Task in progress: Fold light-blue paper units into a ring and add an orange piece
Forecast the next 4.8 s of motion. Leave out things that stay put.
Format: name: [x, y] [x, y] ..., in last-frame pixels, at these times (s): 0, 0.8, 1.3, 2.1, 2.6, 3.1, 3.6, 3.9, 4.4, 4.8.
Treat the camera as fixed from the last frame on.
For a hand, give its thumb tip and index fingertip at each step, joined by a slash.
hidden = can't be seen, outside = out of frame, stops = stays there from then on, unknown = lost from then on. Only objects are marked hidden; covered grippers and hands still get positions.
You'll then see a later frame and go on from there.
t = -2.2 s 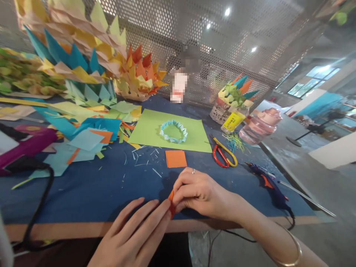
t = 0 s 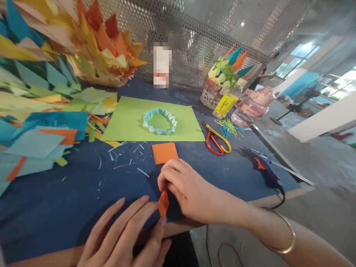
small folded orange paper piece: [164, 203] [169, 211] [189, 216] [128, 134] [162, 125] [165, 136] [165, 141] [165, 142] [165, 142] [163, 139]
dark blue hot glue gun: [265, 166] [265, 166] [265, 166] [288, 161] [254, 134] [206, 132] [201, 135] [202, 135] [201, 137] [222, 131]
left hand: [161, 231]/[166, 223] [158, 229]/[158, 210] [195, 226]/[196, 228] [134, 117]/[145, 128] [169, 110]/[170, 117] [175, 127]/[177, 131] [175, 130]/[179, 136] [175, 133]/[179, 140] [177, 135]/[176, 142] [173, 128]/[174, 137]
right hand: [173, 186]/[163, 192] [178, 192]/[174, 185] [216, 222]/[207, 201] [292, 184]/[288, 177] [253, 152]/[251, 150] [210, 147]/[212, 137] [207, 148]/[208, 138] [210, 149]/[209, 137] [211, 150]/[208, 136] [218, 150]/[222, 145]

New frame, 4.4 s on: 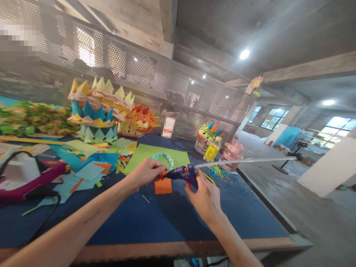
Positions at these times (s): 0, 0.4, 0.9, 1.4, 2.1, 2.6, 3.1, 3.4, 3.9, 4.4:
small folded orange paper piece: [162, 174] [162, 172] [177, 183] [179, 180] [178, 180] [173, 180] [177, 176] [180, 179] stops
dark blue hot glue gun: [187, 174] [200, 170] [200, 171] [200, 170] [198, 171] [193, 172] [196, 170] stops
left hand: [169, 169]/[169, 174] [168, 165]/[168, 171] [180, 174]/[183, 177] [182, 186]/[181, 185] [181, 178]/[179, 186] [181, 182]/[174, 187] [179, 174]/[184, 180] [182, 182]/[184, 192] [184, 185]/[184, 194] [180, 176]/[178, 180]
right hand: [191, 182]/[190, 172] [194, 181]/[198, 178] [182, 183]/[189, 180] [182, 182]/[190, 182] [179, 184]/[188, 182] [175, 186]/[184, 180] [183, 180]/[186, 178] [183, 182]/[182, 179] [184, 183]/[183, 180] [182, 183]/[188, 180]

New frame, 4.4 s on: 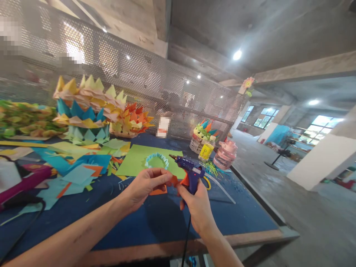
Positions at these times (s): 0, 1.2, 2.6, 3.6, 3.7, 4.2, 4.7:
small folded orange paper piece: [174, 180] [158, 173] [157, 171] [157, 174] [157, 174] [156, 171] [150, 159]
dark blue hot glue gun: [191, 170] [186, 177] [184, 180] [183, 180] [183, 180] [184, 182] [234, 186]
left hand: [173, 175]/[172, 180] [162, 168]/[160, 170] [160, 166]/[157, 169] [160, 169]/[159, 172] [160, 169]/[159, 172] [159, 166]/[157, 169] [152, 154]/[150, 157]
right hand: [176, 183]/[182, 179] [184, 186]/[186, 178] [185, 189]/[184, 183] [184, 189]/[183, 184] [185, 189]/[184, 184] [186, 192]/[185, 185] [227, 193]/[234, 198]

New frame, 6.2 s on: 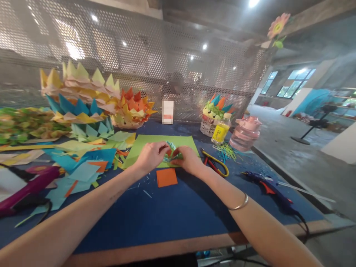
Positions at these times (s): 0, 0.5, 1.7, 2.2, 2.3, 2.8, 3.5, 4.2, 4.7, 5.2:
small folded orange paper piece: [169, 153] [171, 156] [173, 156] [171, 156] [171, 156] [170, 157] [166, 157] [155, 152] [152, 152] [152, 152]
orange paper square: [166, 177] [166, 177] [166, 177] [166, 177] [166, 177] [166, 177] [166, 177] [166, 177] [169, 177] [168, 190]
light-blue folded paper ring: [169, 152] [171, 153] [170, 153] [171, 153] [171, 153] [169, 153] [168, 152] [157, 150] stops
left hand: [168, 148]/[170, 152] [170, 151]/[172, 155] [169, 154]/[171, 157] [170, 158]/[172, 155] [169, 158]/[173, 155] [167, 159]/[172, 153] [163, 158]/[169, 151] [150, 151]/[155, 152] [148, 166]/[155, 167] [151, 190]/[152, 196]
right hand: [172, 162]/[173, 157] [172, 161]/[174, 156] [171, 161]/[172, 159] [171, 161]/[172, 159] [170, 161]/[172, 159] [171, 161]/[171, 160] [173, 159]/[171, 156] [178, 167]/[178, 171] [171, 173]/[175, 173] [179, 181]/[181, 186]

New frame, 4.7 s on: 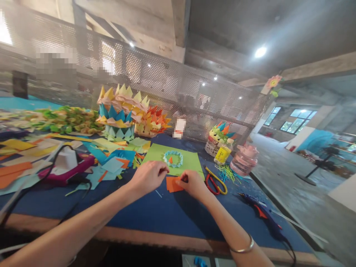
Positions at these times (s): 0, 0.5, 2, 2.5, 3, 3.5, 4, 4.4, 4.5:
orange paper square: [176, 184] [179, 191] [170, 192] [180, 192] [177, 196] [175, 196] [175, 196] [175, 200] [176, 201]
left hand: [164, 170]/[168, 173] [166, 190]/[165, 195] [175, 191]/[173, 195] [178, 203]/[182, 193] [177, 206]/[178, 196] [177, 198]/[175, 203] [176, 198]/[173, 202] [176, 202]/[172, 207] [175, 203]/[172, 208]
right hand: [178, 181]/[181, 182] [188, 186]/[188, 191] [178, 202]/[178, 196] [184, 197]/[185, 205] [183, 200]/[183, 203] [181, 199]/[182, 201] [181, 199]/[188, 192] [178, 202]/[187, 191] [178, 202]/[186, 191]

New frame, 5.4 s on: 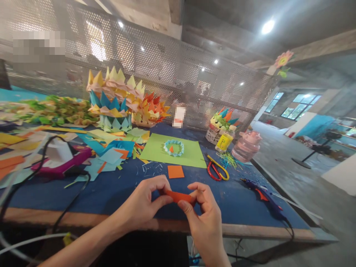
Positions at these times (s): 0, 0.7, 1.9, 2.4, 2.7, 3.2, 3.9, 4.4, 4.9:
orange paper square: [180, 197] [177, 203] [174, 198] [175, 211] [176, 205] [179, 205] [178, 203] [177, 200] [177, 200]
left hand: [173, 194]/[170, 200] [169, 200]/[163, 206] [171, 206]/[174, 195] [160, 208]/[183, 205] [161, 211]/[179, 207] [169, 220]/[182, 211] [170, 221]/[180, 215] [171, 218]/[179, 214] [174, 227]/[177, 214]
right hand: [183, 198]/[189, 188] [186, 202]/[186, 196] [182, 203]/[173, 208] [184, 205]/[174, 212] [184, 205]/[177, 212] [188, 205]/[181, 211] [183, 211]/[183, 214] [183, 206]/[184, 211] [183, 205]/[185, 208]

